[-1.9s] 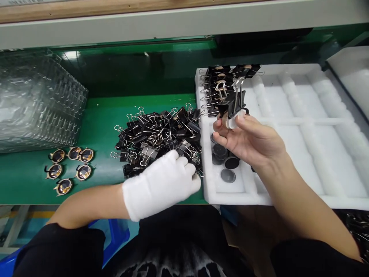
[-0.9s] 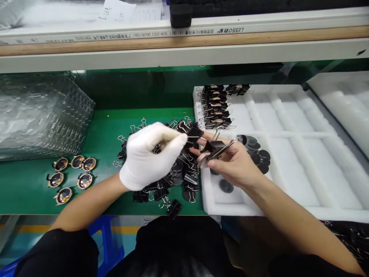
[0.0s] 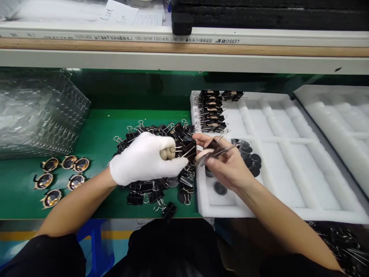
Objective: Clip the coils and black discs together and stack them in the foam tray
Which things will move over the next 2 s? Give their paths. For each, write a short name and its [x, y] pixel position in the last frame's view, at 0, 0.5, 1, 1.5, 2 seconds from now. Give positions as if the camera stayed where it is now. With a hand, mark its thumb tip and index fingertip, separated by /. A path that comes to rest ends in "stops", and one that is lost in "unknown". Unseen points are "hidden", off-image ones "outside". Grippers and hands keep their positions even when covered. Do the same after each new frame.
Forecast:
copper coil with black disc and binder clip: [209, 154] [212, 145] [207, 150] [208, 149] [243, 117]
black binder clip: [189, 150] [196, 151] [191, 154] [193, 149] [230, 123]
left hand: [195, 161]/[176, 162] [199, 160]/[185, 168] [190, 157]/[179, 159] [200, 161]/[201, 147] [194, 158]/[193, 132]
right hand: [216, 161]/[217, 149] [214, 152]/[220, 139] [247, 130]/[211, 146] [219, 161]/[218, 150] [246, 129]/[246, 126]

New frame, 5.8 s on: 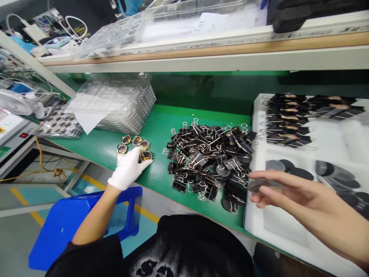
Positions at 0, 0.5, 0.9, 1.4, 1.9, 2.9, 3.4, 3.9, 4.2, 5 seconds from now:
copper coil ring: [146, 156] [208, 154] [269, 147] [321, 138] [303, 142] [280, 164] [284, 141] [286, 143] [285, 148] [304, 144]
black disc: [261, 185] [245, 173] [258, 152] [299, 139] [284, 143] [267, 169] [272, 147] [274, 150] [274, 153] [289, 150]
black binder clip: hidden hidden hidden hidden hidden [238, 156] [251, 149] [251, 152] [251, 156] [311, 144]
left hand: [163, 158]/[159, 153] [220, 148]/[218, 147] [276, 157]/[290, 150] [256, 197]/[248, 197] [243, 182]/[236, 188] [259, 171]/[234, 162] [252, 156]/[232, 157] [254, 156]/[233, 158] [254, 160]/[232, 163] [250, 171]/[241, 175]
right hand: [275, 189]/[262, 178] [263, 185]/[268, 177] [273, 164]/[279, 151] [328, 141]/[317, 142] [311, 145]/[304, 148] [284, 177]/[280, 170] [295, 148]/[286, 149] [291, 155]/[285, 155] [290, 157]/[282, 156] [313, 154]/[310, 145]

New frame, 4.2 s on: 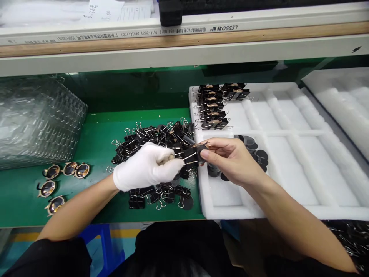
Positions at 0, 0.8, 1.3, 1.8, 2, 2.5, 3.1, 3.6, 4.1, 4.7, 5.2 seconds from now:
copper coil ring: [202, 152] [211, 147] [195, 171] [195, 159] [197, 154] [198, 153] [191, 156] [247, 88] [234, 93] [236, 105] [236, 105]
black disc: [202, 154] [211, 148] [198, 173] [202, 157] [203, 152] [200, 153] [191, 157] [240, 93] [231, 98] hidden hidden
black binder clip: [191, 158] [224, 140] [207, 163] [208, 150] [209, 146] [211, 147] [203, 161] [258, 87] [242, 94] [244, 103] [244, 103]
black binder clip: hidden hidden [187, 162] [182, 154] [188, 158] [190, 156] [183, 158] [234, 90] [225, 95] [228, 107] [228, 107]
copper coil ring: [82, 170] [82, 170] [82, 170] [82, 170] [82, 170] [82, 170] [82, 170] [82, 170] [82, 170] [77, 179] [72, 187]
left hand: [192, 164]/[173, 175] [193, 174]/[187, 180] [194, 165]/[176, 174] [189, 164]/[167, 171] [191, 165]/[171, 173] [195, 160]/[193, 164] [194, 159]/[197, 137] [196, 176]/[202, 158] [193, 174]/[200, 159] [126, 164]/[132, 142] [102, 181]/[97, 165]
right hand: [212, 156]/[209, 154] [225, 149]/[225, 139] [208, 180]/[210, 166] [215, 160]/[217, 149] [216, 148]/[217, 146] [212, 156]/[213, 146] [218, 160]/[208, 147] [264, 95]/[268, 90] [249, 101]/[250, 98] [259, 147]/[258, 138] unknown

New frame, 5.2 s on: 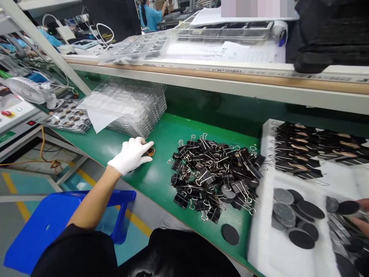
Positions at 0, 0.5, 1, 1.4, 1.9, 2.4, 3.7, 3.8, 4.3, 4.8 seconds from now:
copper coil ring: [150, 152] [160, 147] [241, 218] [232, 191] [229, 185] [264, 171] [303, 171] [301, 171] [261, 181] [290, 175]
black disc: [328, 195] [342, 200] hidden hidden hidden [273, 187] [276, 167] [276, 166] [250, 182] [272, 175]
black binder clip: hidden hidden hidden hidden hidden hidden hidden hidden [229, 158] [253, 159]
left hand: [164, 158]/[165, 144] [173, 149]/[171, 148] [243, 218]/[246, 224] [227, 190]/[235, 192] [234, 184]/[233, 181] [269, 168]/[266, 167] [222, 178]/[213, 162] [225, 177]/[213, 161] [241, 170]/[223, 161] [257, 178]/[235, 165]

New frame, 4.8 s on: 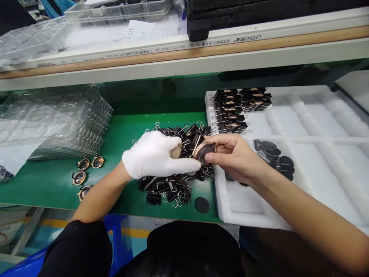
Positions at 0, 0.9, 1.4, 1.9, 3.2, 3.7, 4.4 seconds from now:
copper coil ring: [205, 152] [213, 138] [237, 118] [228, 124] [220, 150] [217, 148] [209, 141]
black disc: [206, 153] [214, 139] [240, 119] [230, 125] [221, 151] [218, 151] [209, 142]
black binder clip: [194, 143] [204, 150] [238, 131] [225, 140] [232, 149] [230, 149] [221, 139]
black binder clip: hidden hidden hidden hidden [208, 150] [207, 149] [199, 142]
left hand: [203, 159]/[181, 155] [209, 161]/[189, 164] [208, 168]/[208, 160] [198, 141]/[200, 145] [215, 158]/[203, 168] [216, 147]/[207, 159] [213, 145]/[211, 143]
right hand: [217, 162]/[214, 149] [227, 147]/[221, 135] [252, 111]/[242, 121] [242, 123]/[234, 128] [227, 161]/[227, 157] [231, 159]/[231, 155] [224, 156]/[224, 119]

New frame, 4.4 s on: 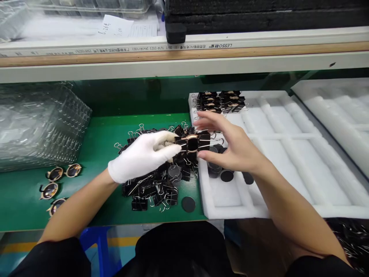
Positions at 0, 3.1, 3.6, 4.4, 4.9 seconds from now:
copper coil ring: [192, 143] hidden hidden [236, 127] [236, 127]
black binder clip: [204, 141] hidden hidden [246, 124] [246, 124]
black binder clip: [182, 145] hidden hidden [226, 129] [226, 129]
copper coil ring: [57, 207] hidden [65, 206] [111, 175] [165, 163]
black disc: hidden [235, 125] [216, 142] [163, 189] [163, 183]
right hand: [207, 157]/[205, 121] [254, 126]/[254, 117] unknown

